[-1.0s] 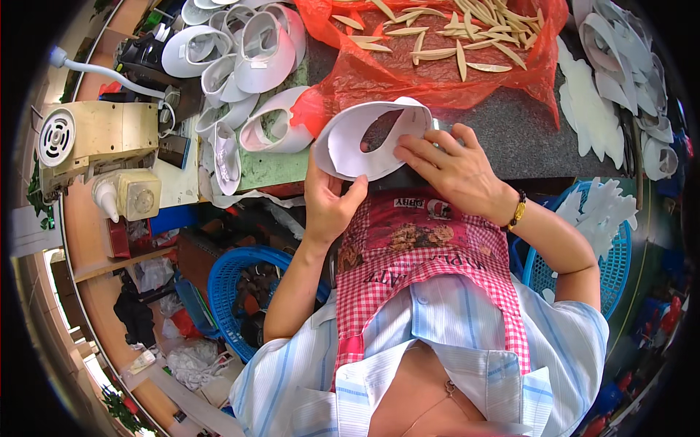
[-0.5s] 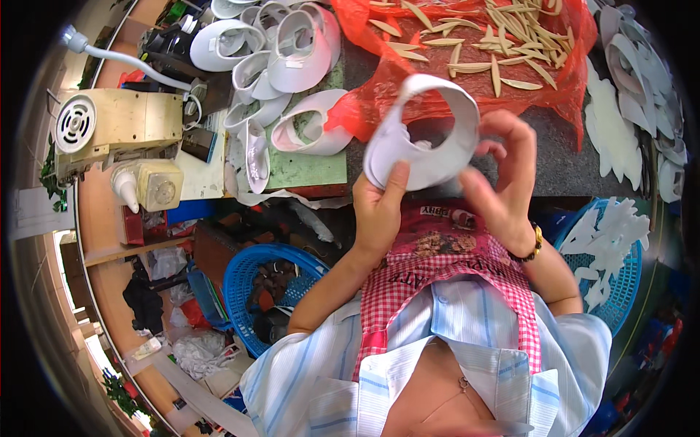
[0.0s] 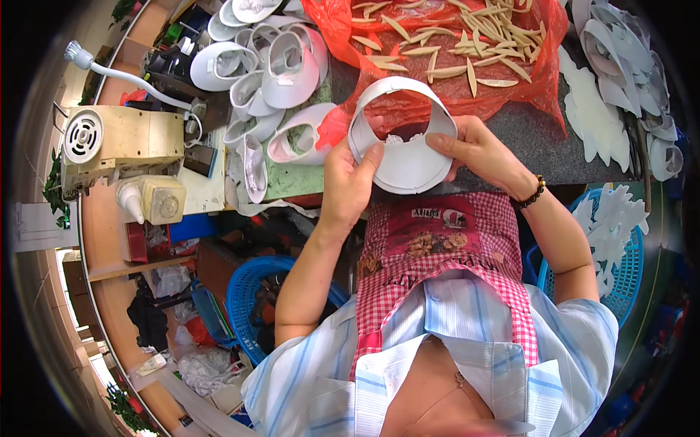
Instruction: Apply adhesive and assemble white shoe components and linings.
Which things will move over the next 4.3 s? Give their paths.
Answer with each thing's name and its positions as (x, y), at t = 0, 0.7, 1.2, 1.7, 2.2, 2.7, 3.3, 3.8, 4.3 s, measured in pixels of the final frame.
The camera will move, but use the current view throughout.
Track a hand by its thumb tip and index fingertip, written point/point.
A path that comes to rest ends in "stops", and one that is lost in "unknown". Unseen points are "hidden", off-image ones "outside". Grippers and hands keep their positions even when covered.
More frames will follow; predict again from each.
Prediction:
white shoe upper: (401, 137) (430, 146) (459, 230) (501, 222) (498, 217) (566, 232) hidden hidden (580, 258)
white shoe upper: (303, 137) (303, 137) (303, 137) (303, 137) (303, 137) (303, 137) (303, 137) (283, 151) (400, 117)
left hand: (384, 144)/(384, 124) (400, 156)/(388, 122) (450, 189)/(453, 184) (472, 171)/(484, 157) (469, 173)/(477, 154) (498, 190)/(510, 155) (342, 133)/(332, 117) (277, 166)/(251, 149) (407, 178)/(386, 129)
right hand: (430, 138)/(424, 149) (470, 145)/(464, 167) (485, 216)/(496, 211) (511, 191)/(515, 188) (503, 178)/(515, 185) (574, 242)/(570, 235) (600, 201)/(598, 199) (320, 163)/(314, 149) (420, 169)/(429, 147)

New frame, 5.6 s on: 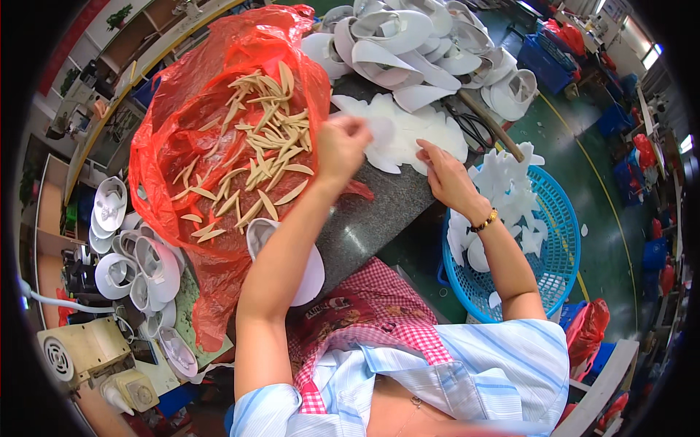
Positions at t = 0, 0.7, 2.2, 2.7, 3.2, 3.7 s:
white shoe upper: (289, 262) (289, 262) (282, 254) (293, 291) (301, 289) (326, 278)
flat white lining piece: (375, 130) (303, 269) hidden hidden hidden hidden
left hand: (371, 137)/(372, 133) (279, 287)/(277, 283) (269, 284)/(262, 262) (295, 311)/(280, 309) (295, 314)/(299, 289) (305, 320)/(298, 265)
right hand: (430, 167)/(423, 140) (318, 250)/(320, 255) (310, 284)/(289, 280) (301, 311)/(303, 311) (332, 284)/(329, 282) (476, 229)/(485, 229)

